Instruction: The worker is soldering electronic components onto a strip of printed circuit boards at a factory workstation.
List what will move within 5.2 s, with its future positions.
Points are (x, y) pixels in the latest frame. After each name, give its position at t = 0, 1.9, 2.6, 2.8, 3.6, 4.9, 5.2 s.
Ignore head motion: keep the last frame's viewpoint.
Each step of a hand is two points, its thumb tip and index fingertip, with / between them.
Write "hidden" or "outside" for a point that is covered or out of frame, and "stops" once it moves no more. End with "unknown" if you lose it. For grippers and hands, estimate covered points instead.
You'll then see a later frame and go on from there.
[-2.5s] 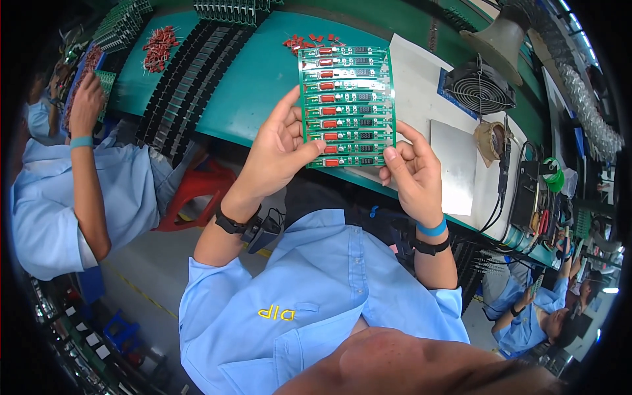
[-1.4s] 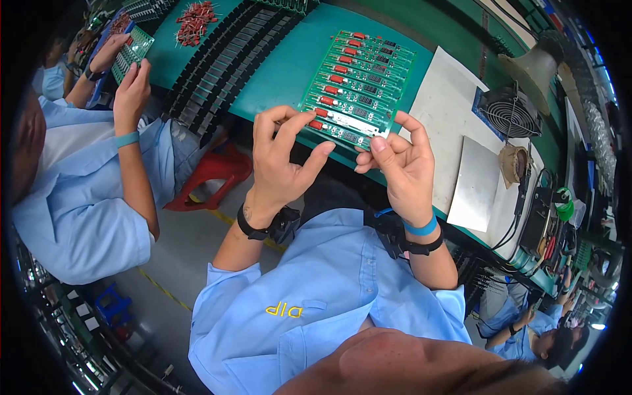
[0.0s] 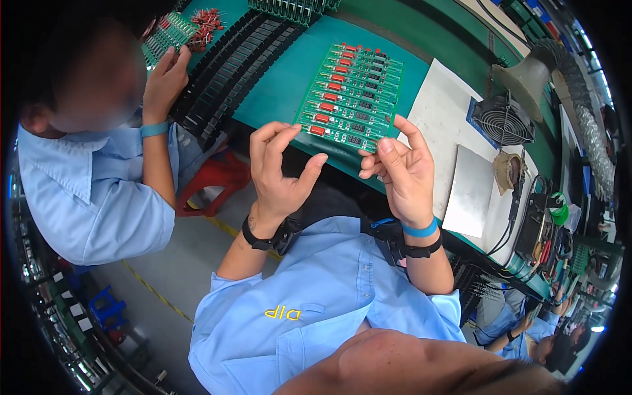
green circuit board panel: (352, 97) (385, 111) (397, 115) (406, 120) (428, 139) (389, 145) (324, 115)
left hand: (318, 155)/(298, 126) (337, 148)/(345, 138) (340, 144)/(357, 136) (345, 143)/(363, 136) (384, 159)/(395, 155) (339, 150)/(352, 142) (286, 129)/(295, 119)

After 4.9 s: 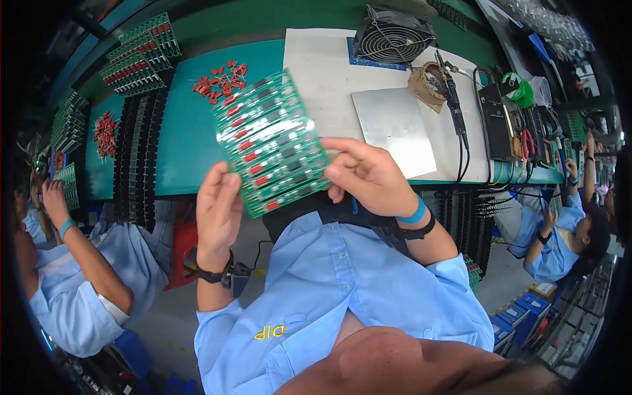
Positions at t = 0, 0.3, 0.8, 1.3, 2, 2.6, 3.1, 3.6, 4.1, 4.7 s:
green circuit board panel: (271, 143) (215, 150) (256, 111) (252, 120) (199, 171) (206, 159) (222, 140) (290, 113) (327, 122) (326, 124)
small red capacitor: hidden hidden hidden hidden hidden hidden (289, 75) (351, 159) (326, 165) (324, 168)
left hand: (233, 175)/(243, 159) (190, 182)/(194, 167) (222, 140)/(228, 128) (224, 150)/(231, 139) (190, 209)/(190, 195) (196, 199)/(197, 185) (216, 181)/(215, 168) (272, 151)/(274, 136) (291, 134)/(300, 130) (290, 135)/(300, 132)
right hand: (336, 164)/(325, 136) (315, 151)/(314, 143) (517, 184)/(521, 183) (576, 127)/(581, 124) (284, 130)/(277, 117) (255, 81)/(258, 74) (288, 72)/(292, 73) (354, 158)/(347, 146) (335, 166)/(326, 158) (332, 172)/(325, 166)

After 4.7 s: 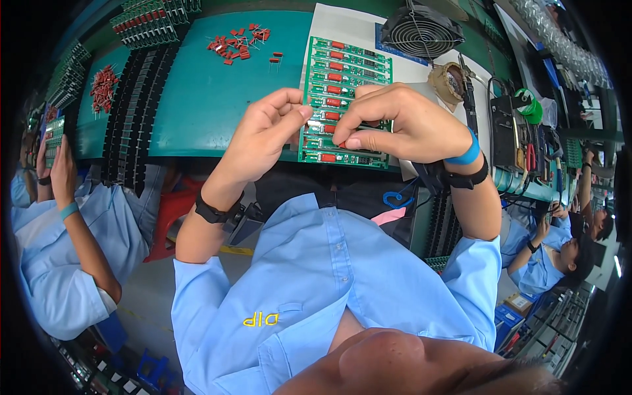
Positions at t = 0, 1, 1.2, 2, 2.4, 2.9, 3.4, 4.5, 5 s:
green circuit board panel: (347, 101) (348, 99) (349, 99) (332, 97) (339, 100) (347, 105) (340, 97) (322, 99) (316, 104)
metal plate with orange backing: (416, 114) (416, 114) (416, 114) (416, 114) (416, 114) (416, 114) (416, 114) (361, 83) (354, 88)
small red capacitor: (343, 144) (341, 147) (340, 147) (326, 142) (336, 148) (339, 151) (338, 144) hidden hidden
left hand: (309, 106)/(317, 105) (310, 109)/(318, 107) (312, 108)/(319, 107) (293, 115)/(303, 106) unknown
right hand: (351, 149)/(344, 142) (349, 150)/(343, 146) (348, 150)/(342, 147) (382, 156)/(385, 127) (354, 175)/(340, 144) (355, 173)/(342, 145) (373, 167)/(375, 123) (350, 125)/(372, 73) (338, 121)/(356, 73)

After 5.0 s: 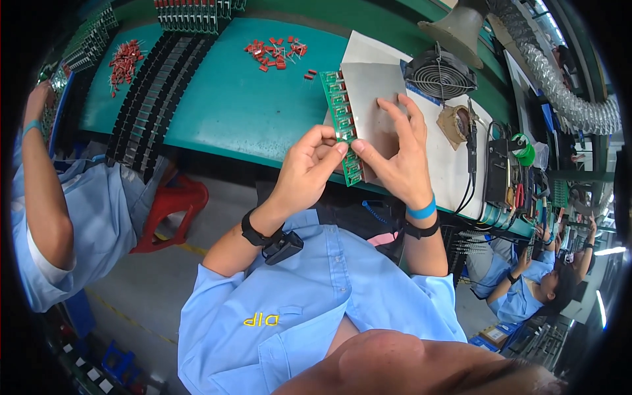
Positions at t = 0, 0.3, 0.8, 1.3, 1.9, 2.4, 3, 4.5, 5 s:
green circuit board panel: (343, 125) (349, 128) (352, 126) (434, 134) (417, 171) (390, 178) (385, 131) stops
metal plate with orange backing: (378, 117) (386, 121) (395, 123) (459, 157) (417, 205) (390, 218) (376, 168) (385, 178) (385, 178)
black soldering iron: (473, 143) (473, 143) (473, 143) (473, 143) (473, 143) (473, 143) (473, 143) (465, 177) (465, 176)
left hand: (343, 147)/(347, 138) (345, 146)/(349, 138) (349, 152)/(353, 141) (404, 164)/(401, 130) (401, 114)/(397, 135) (369, 156)/(384, 149) (376, 134)/(391, 102) (414, 144)/(422, 119) unknown
right hand: (360, 145)/(383, 104) (393, 128)/(422, 92) (397, 134)/(408, 99) (435, 166)/(468, 151) (429, 199)/(438, 192) (390, 230)/(401, 208) (423, 165)/(432, 145) (440, 193)/(452, 179) (441, 192)/(452, 179)

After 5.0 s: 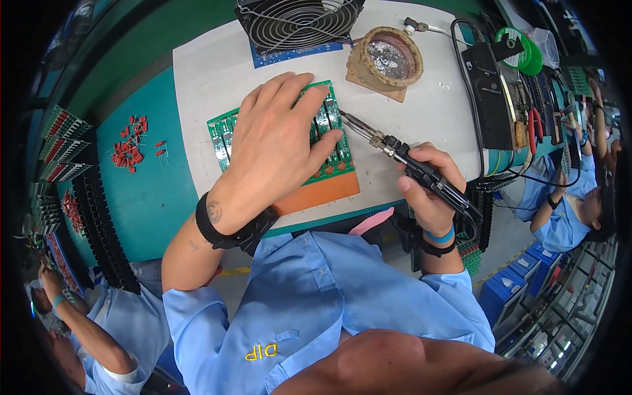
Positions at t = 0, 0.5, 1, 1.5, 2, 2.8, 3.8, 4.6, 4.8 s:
black soldering iron: (413, 165) (434, 158) (416, 170) (402, 167) (402, 167) (435, 159) (393, 166) (431, 156) (404, 179)
right hand: (397, 180)/(409, 153) (407, 174)/(428, 139) (402, 192)/(421, 157) (387, 183)/(398, 152) (385, 182)/(398, 151) (411, 177)/(438, 144) (379, 183)/(388, 150) (403, 168)/(430, 137) (387, 195)/(406, 160)

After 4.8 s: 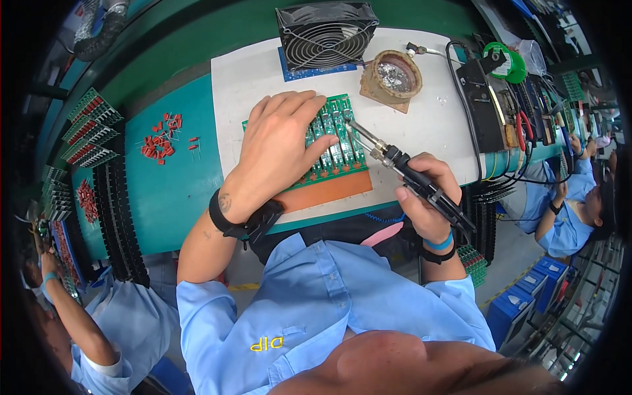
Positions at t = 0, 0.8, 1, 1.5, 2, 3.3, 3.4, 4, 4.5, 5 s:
black soldering iron: (410, 174) (390, 169) (391, 169) (394, 174) (383, 166) (379, 171) (376, 170) (371, 170) (376, 176) (363, 169)
left hand: (326, 141)/(321, 105) (318, 144)/(313, 111) (320, 143)/(313, 112) (314, 140)/(308, 109) (307, 144)/(301, 115) (298, 141)/(292, 111) (296, 145)/(292, 117) (297, 146)/(293, 120) (297, 148)/(292, 116) (289, 150)/(283, 119)
right hand: (396, 192)/(410, 160) (378, 183)/(384, 156) (378, 184)/(384, 156) (380, 192)/(391, 161) (371, 184)/(380, 156) (371, 191)/(379, 161) (365, 190)/(372, 160) (361, 187)/(365, 158) (367, 193)/(373, 165) (354, 190)/(360, 160)

